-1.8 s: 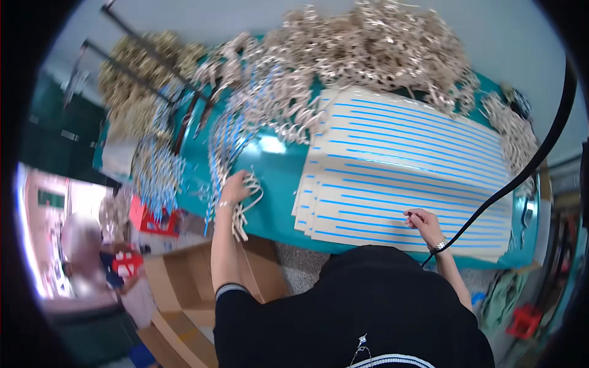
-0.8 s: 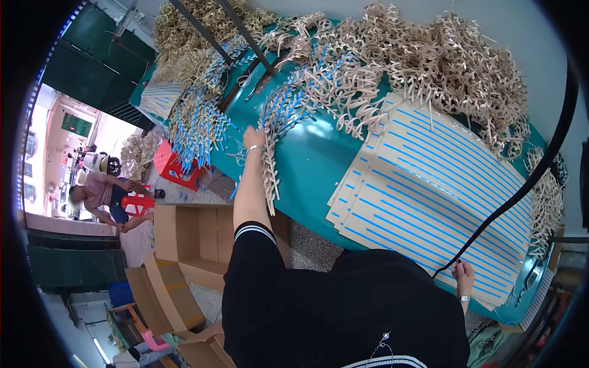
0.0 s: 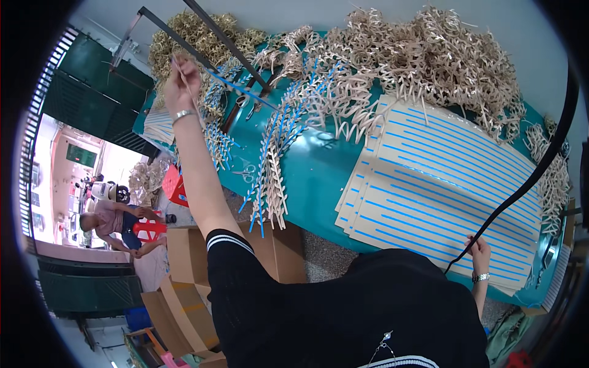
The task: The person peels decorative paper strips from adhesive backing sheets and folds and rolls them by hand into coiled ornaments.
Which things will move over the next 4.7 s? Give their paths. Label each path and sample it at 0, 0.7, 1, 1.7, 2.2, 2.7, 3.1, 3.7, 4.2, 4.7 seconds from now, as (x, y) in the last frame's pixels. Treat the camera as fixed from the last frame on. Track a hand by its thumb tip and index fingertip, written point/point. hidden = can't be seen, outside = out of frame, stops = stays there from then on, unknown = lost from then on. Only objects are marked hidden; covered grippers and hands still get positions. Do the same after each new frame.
leaf-patterned paper strip: (248, 94) (413, 182) (417, 200) (456, 220) (461, 224) (459, 224) (463, 225) (479, 220) stops
blue adhesive backing strip: (248, 94) (413, 181) (417, 199) (456, 220) (461, 224) (459, 224) (463, 225) (479, 220) stops
left hand: (174, 62)/(178, 55) (478, 201)/(479, 202) (484, 227)/(483, 229) (384, 193)/(385, 194) (376, 206)/(372, 205) (379, 213)/(377, 209) (377, 215)/(378, 216) (404, 208)/(404, 207) stops
right hand: (473, 239)/(469, 237) (485, 223)/(479, 217) (500, 239)/(492, 235) (526, 231)/(522, 233) (444, 220)/(444, 215) (406, 224)/(407, 218) (407, 221)/(408, 217) (414, 216)/(414, 216) (419, 215)/(420, 214) (418, 215)/(420, 213)

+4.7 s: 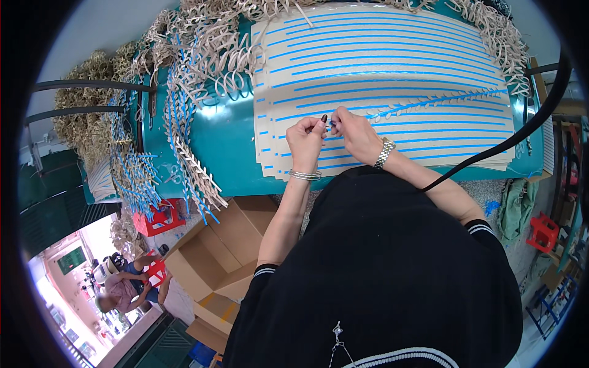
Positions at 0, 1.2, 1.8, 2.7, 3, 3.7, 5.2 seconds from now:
leaf-patterned paper strip: (419, 103) (421, 100) (423, 94) (424, 93) (431, 90) (403, 102) (381, 108)
blue adhesive backing strip: (419, 103) (422, 100) (424, 94) (425, 93) (433, 90) (411, 100) (475, 114)
left hand: (322, 120)/(324, 123) (331, 107)/(334, 109) (333, 105)/(337, 107) (339, 105)/(341, 107) (338, 102)/(339, 104) (291, 119)/(292, 119) (221, 143)/(224, 144)
right hand: (338, 124)/(338, 122) (348, 117)/(345, 112) (351, 108)/(350, 106) (349, 114)/(351, 111) (350, 109)/(351, 107) (412, 100)/(409, 101) (450, 106)/(444, 97)

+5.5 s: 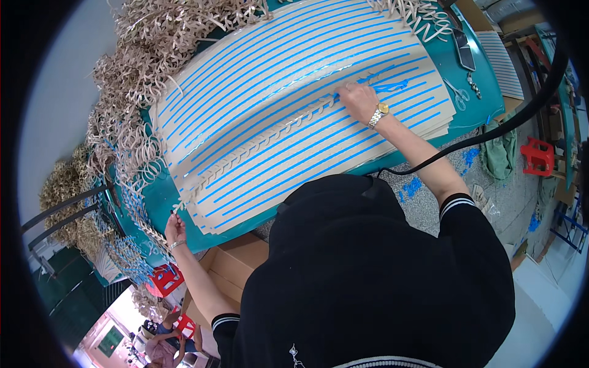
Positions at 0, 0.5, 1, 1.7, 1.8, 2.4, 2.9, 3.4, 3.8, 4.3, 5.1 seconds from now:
leaf-patterned paper strip: (274, 134) (279, 122) (286, 116) (290, 110) (283, 115) (279, 120) (281, 123) (289, 125) stops
blue adhesive backing strip: (385, 87) (426, 68) (472, 121) (455, 159) (464, 158) (469, 152) stops
curled beige paper strip: (173, 81) (173, 81) (173, 81) (173, 81) (173, 81) (173, 81) (173, 81) (173, 81) (173, 81) (166, 85) (182, 117)
left hand: (172, 214)/(173, 214) (167, 222)/(170, 222) (175, 211)/(178, 211) (185, 203)/(188, 202) (188, 202)/(191, 201) (194, 201)/(199, 199) (196, 197)/(200, 197) (175, 158)/(176, 158) (169, 106)/(170, 104) (167, 94)/(167, 96) (167, 120)/(177, 117)
right hand: (347, 94)/(338, 90) (467, 62)/(464, 61) (487, 134)/(485, 137) (459, 145)/(454, 142) (462, 143)/(458, 143) (472, 147)/(474, 150) (477, 161)/(483, 164) (481, 150)/(480, 155) (475, 182)/(472, 186) (466, 160)/(467, 165) (188, 144)/(184, 133)

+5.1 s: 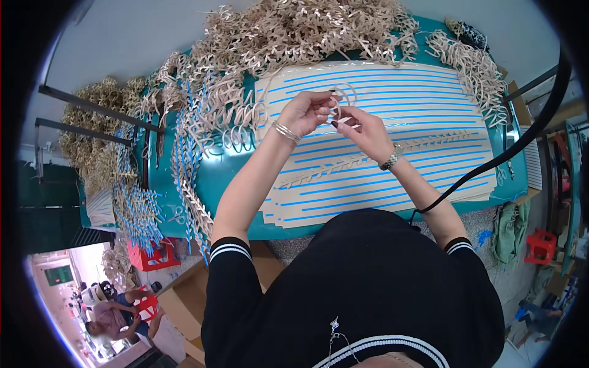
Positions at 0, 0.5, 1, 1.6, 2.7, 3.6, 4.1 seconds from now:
curled beige paper strip: (342, 99) (260, 93) (237, 101) hidden hidden hidden hidden
spiral beige paper coil: hidden hidden hidden (500, 102) (432, 71) (284, 208) (241, 245)
left hand: (328, 92)/(336, 97) (260, 83)/(258, 84) (231, 107)/(229, 101) (207, 122)/(200, 111) (366, 118)/(365, 113) (289, 239)/(293, 243) (253, 262)/(257, 260)
right hand: (343, 123)/(340, 112) (400, 133)/(394, 129) (448, 93)/(455, 89) (495, 91)/(492, 93) (454, 90)/(456, 100) (354, 156)/(341, 147) (300, 187)/(292, 177)

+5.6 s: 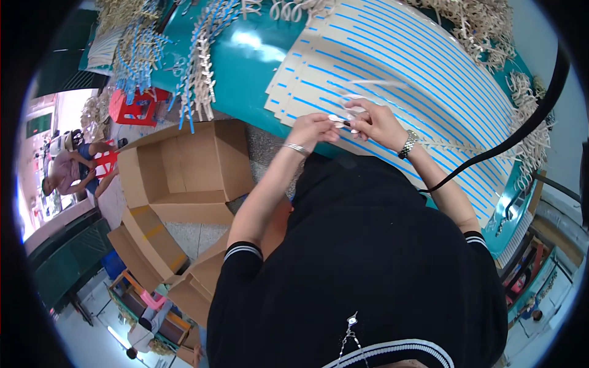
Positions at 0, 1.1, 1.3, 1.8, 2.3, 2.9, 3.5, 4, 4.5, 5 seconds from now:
leaf-patterned paper strip: (428, 143) (441, 142) (443, 149) (441, 152) (441, 153) (441, 154) (439, 154) (435, 153) stops
spiral beige paper coil: (359, 99) (364, 107) (365, 107) (364, 109) (364, 112) (364, 111) (363, 111) (362, 108) (363, 99) (364, 97)
left hand: (331, 121)/(334, 120) (350, 124)/(351, 129) (348, 124)/(351, 129) (347, 129)/(351, 133) (347, 132)/(349, 135) (345, 131)/(348, 134) (345, 133)/(347, 138) (347, 136)/(345, 139) (340, 126)/(337, 130) (340, 123)/(343, 122)
right hand: (353, 120)/(350, 115) (380, 111)/(375, 101) (370, 130)/(364, 121) (365, 134)/(361, 131) (364, 137)/(360, 135) (363, 137)/(361, 135) (362, 137)/(360, 135) (362, 136)/(360, 132) (385, 143)/(380, 124) (395, 134)/(392, 134)

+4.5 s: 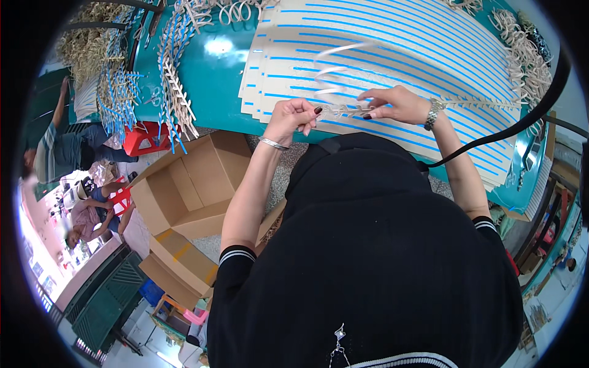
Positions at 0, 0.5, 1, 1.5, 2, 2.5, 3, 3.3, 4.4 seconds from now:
leaf-patterned paper strip: (428, 104) (432, 109) (438, 114) (444, 113) (446, 107) (439, 124) (433, 104) (432, 116) (442, 115)
spiral beige paper coil: (331, 75) (331, 74) (340, 71) (359, 72) (355, 65) (352, 56) (334, 55) (335, 57) (355, 65)
left hand: (315, 111)/(313, 115) (312, 108)/(317, 106) (313, 111)/(317, 104) (325, 107)/(326, 104) (347, 103)/(349, 96) (352, 106)/(349, 110) (320, 96)/(322, 99) (319, 93)/(318, 98) (326, 105)/(325, 110)
right hand: (367, 116)/(359, 96) (375, 104)/(372, 105) (374, 102)/(365, 98) (374, 100)/(361, 100) (366, 100)/(365, 101) (373, 112)/(368, 81) (389, 120)/(388, 87) (395, 112)/(391, 107) (416, 112)/(421, 113)

